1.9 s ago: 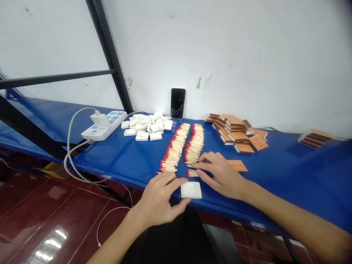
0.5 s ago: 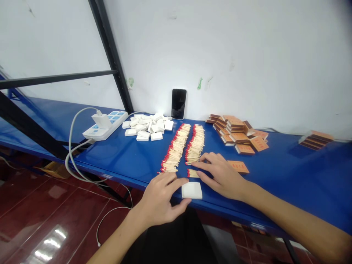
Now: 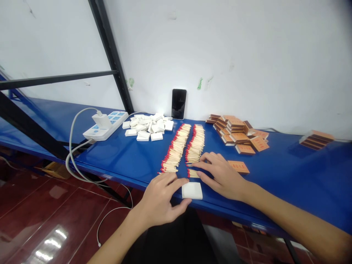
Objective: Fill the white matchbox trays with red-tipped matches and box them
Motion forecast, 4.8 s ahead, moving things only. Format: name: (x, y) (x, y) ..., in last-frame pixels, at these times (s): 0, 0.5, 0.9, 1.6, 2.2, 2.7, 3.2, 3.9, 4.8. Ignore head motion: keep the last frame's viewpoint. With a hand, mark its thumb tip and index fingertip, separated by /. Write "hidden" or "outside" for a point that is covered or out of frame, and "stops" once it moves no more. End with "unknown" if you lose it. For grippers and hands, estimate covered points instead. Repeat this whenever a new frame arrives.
right hand: (199, 172)/(191, 167) (199, 171)/(194, 169) (199, 171)/(194, 169) (197, 175)/(194, 172) (197, 175)/(194, 173) (198, 175)/(197, 173) (199, 175)/(199, 174) (199, 174)/(198, 172) (197, 174)/(193, 175)

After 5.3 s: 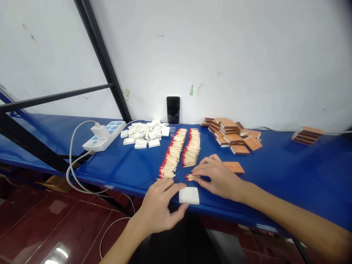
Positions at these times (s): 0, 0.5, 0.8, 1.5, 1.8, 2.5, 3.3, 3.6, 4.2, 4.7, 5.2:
small bunch of red-tipped matches: (191, 177) (192, 176) (193, 177) (194, 178) (194, 177) (195, 175) (188, 194) stops
left hand: (185, 202)/(187, 188) (185, 202)/(187, 188) (185, 202)/(187, 188) (185, 201)/(187, 188) (185, 201)/(187, 188) (185, 200)/(186, 187) (188, 199)/(186, 187) (188, 199)/(186, 187) (186, 198)/(186, 185) (186, 199)/(180, 194) (186, 199)/(185, 195)
right hand: (194, 178)/(193, 180) (196, 177)/(189, 178) (196, 177)/(191, 179) (197, 178)/(193, 180) (197, 178)/(193, 180) (196, 176)/(192, 177) (191, 194)/(187, 199) (192, 194)/(186, 200) (197, 194)/(189, 198) (198, 188)/(183, 184) (197, 189)/(194, 192)

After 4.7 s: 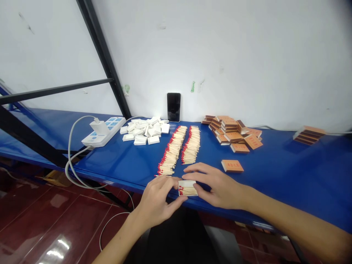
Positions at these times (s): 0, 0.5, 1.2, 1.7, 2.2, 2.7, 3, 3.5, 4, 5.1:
left hand: (184, 195)/(178, 191) (184, 196)/(184, 192) (184, 197)/(185, 195) (185, 194)/(187, 188) (184, 193)/(187, 188) (185, 194)/(186, 189) (184, 193)/(185, 188) stops
right hand: (196, 185)/(182, 181) (196, 186)/(193, 189) (193, 186)/(192, 191) (193, 190)/(192, 193) (194, 194)/(186, 191) (196, 193)/(187, 189) (197, 173)/(190, 165) (196, 174)/(189, 162) (196, 174)/(189, 166) (194, 170)/(194, 169)

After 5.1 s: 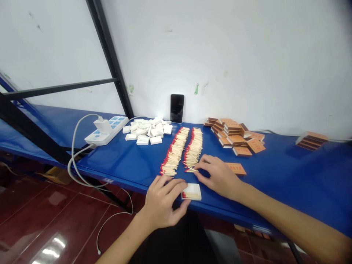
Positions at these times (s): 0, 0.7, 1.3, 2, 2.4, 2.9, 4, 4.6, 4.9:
right hand: (196, 172)/(195, 171) (197, 173)/(196, 177) (198, 176)/(195, 180) (195, 173)/(195, 175) stops

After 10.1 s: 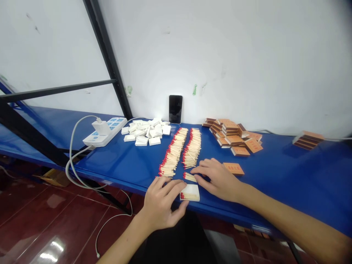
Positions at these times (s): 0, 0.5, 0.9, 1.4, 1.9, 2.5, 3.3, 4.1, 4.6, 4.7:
right hand: (196, 175)/(192, 176) (196, 174)/(191, 171) (196, 173)/(190, 169) (196, 173)/(191, 169) (196, 174)/(191, 171) (195, 176)/(189, 173) (196, 176)/(190, 177) (196, 175)/(192, 178) stops

